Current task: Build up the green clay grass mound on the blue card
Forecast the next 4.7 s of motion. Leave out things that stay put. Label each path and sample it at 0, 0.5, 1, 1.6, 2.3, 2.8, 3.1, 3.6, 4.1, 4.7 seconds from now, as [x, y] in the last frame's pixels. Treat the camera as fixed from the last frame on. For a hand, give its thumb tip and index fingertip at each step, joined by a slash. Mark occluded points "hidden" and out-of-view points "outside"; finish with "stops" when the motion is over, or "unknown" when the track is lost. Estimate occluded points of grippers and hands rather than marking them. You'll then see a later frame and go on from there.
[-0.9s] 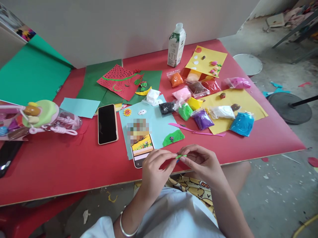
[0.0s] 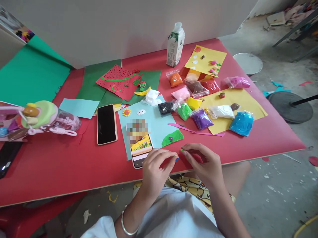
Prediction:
tiny pinch of green clay: [177, 156] [176, 155] [178, 156] [172, 160] [175, 157] hidden hidden hidden hidden [173, 163]
left hand: [174, 156]/[177, 156] [173, 155]/[177, 154] [175, 156]/[178, 156] [168, 160]/[173, 160] [172, 157]/[179, 154] [172, 156]/[180, 152] [172, 157]/[179, 152] [174, 169]/[178, 156] [171, 168]/[174, 157] [169, 161]/[173, 162]
right hand: [185, 151]/[183, 150] [183, 152]/[180, 149] [179, 158]/[177, 156] [189, 146]/[188, 146] [187, 153]/[184, 153] [179, 157]/[174, 155] [189, 157]/[180, 149] [201, 152]/[194, 150] [198, 153]/[190, 152] [186, 161]/[180, 159]

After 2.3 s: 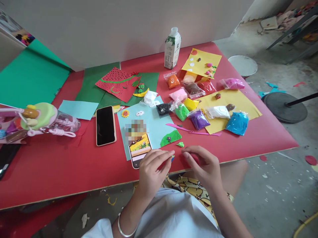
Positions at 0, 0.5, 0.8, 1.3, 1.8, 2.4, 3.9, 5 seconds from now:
tiny pinch of green clay: [173, 157] hidden hidden hidden hidden [171, 163] [178, 170] [178, 169]
left hand: [170, 157]/[177, 153] [170, 155]/[177, 152] [170, 156]/[177, 152] [172, 169]/[176, 156] [169, 168]/[172, 157] [168, 161]/[172, 162] [176, 170]/[177, 169] [175, 169]/[177, 169]
right hand: [184, 153]/[182, 153] [177, 157]/[172, 155] [186, 156]/[177, 148] [198, 151]/[191, 150] [195, 153]/[188, 152] [184, 160]/[178, 159] [178, 171]/[178, 170] [181, 168]/[178, 169]

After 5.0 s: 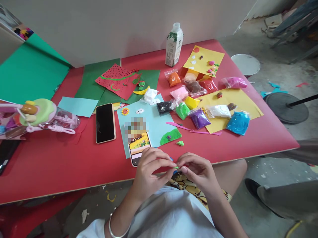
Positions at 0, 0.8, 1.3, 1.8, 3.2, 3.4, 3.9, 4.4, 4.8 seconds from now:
tiny pinch of green clay: [177, 167] [177, 167] [172, 162] [163, 143] hidden hidden hidden hidden hidden
left hand: [174, 167]/[176, 167] [174, 165]/[178, 164] [167, 158]/[170, 159] [161, 142]/[162, 143] [159, 146]/[161, 148] [161, 150]/[165, 148] [161, 151]/[165, 148] [161, 150]/[164, 146] [162, 153]/[164, 147]
right hand: [180, 166]/[177, 168] [176, 166]/[175, 167] [175, 165]/[173, 161] [170, 151]/[166, 146] [173, 150]/[167, 144] stops

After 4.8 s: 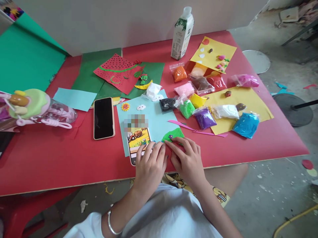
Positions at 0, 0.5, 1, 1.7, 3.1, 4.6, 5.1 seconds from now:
small green clay lump: [183, 144] [183, 144] [182, 144] [180, 149] [183, 151] [189, 153] [187, 158]
left hand: [163, 154]/[166, 147] [163, 152]/[165, 144] [156, 149]/[159, 140] [174, 148]/[175, 148] [178, 171]/[179, 167] [179, 157]/[184, 157] [179, 159]/[182, 159]
right hand: [173, 151]/[166, 142] [174, 150]/[167, 142] [185, 148]/[183, 142] [180, 151]/[182, 146] [183, 149]/[185, 144] [191, 150]/[191, 148] [190, 150]/[183, 145]

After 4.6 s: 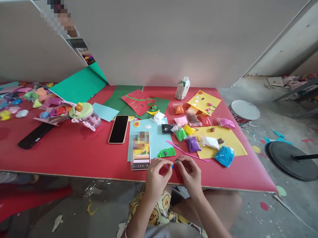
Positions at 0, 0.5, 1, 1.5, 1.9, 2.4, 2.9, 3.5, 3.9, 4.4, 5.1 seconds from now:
left hand: [168, 164]/[172, 165] [168, 165]/[170, 165] [180, 165]/[184, 161] [173, 165]/[175, 166] [173, 165]/[176, 163] [173, 164]/[176, 161] [172, 165]/[174, 162] [172, 168]/[175, 167] [172, 168]/[176, 165] [166, 167]/[172, 162] [146, 161]/[152, 156]
right hand: [178, 162]/[179, 161] [178, 163]/[174, 159] [187, 167]/[180, 162] [180, 169]/[175, 166] [176, 166]/[176, 167] [175, 163]/[176, 165] [175, 165]/[174, 167] [174, 167]/[173, 170] [176, 168]/[176, 168] [180, 171]/[178, 161] [174, 175]/[180, 160]

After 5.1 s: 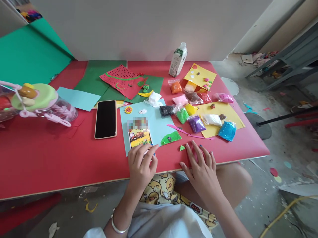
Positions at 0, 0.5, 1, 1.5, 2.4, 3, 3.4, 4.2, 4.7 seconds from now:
left hand: [150, 153]/[158, 146] [154, 156]/[163, 151] [155, 155]/[164, 151] [182, 164]/[190, 154] [181, 161]/[184, 153] [181, 161]/[185, 154] [179, 155]/[182, 152] [168, 156]/[171, 150] [167, 157]/[170, 146]
right hand: [182, 161]/[187, 143] [182, 159]/[184, 144] [193, 148]/[188, 141] [189, 146]/[185, 146] [187, 146]/[180, 143] [189, 144]/[184, 144] [191, 148]/[186, 145] [186, 148]/[182, 143] [175, 144]/[173, 142]

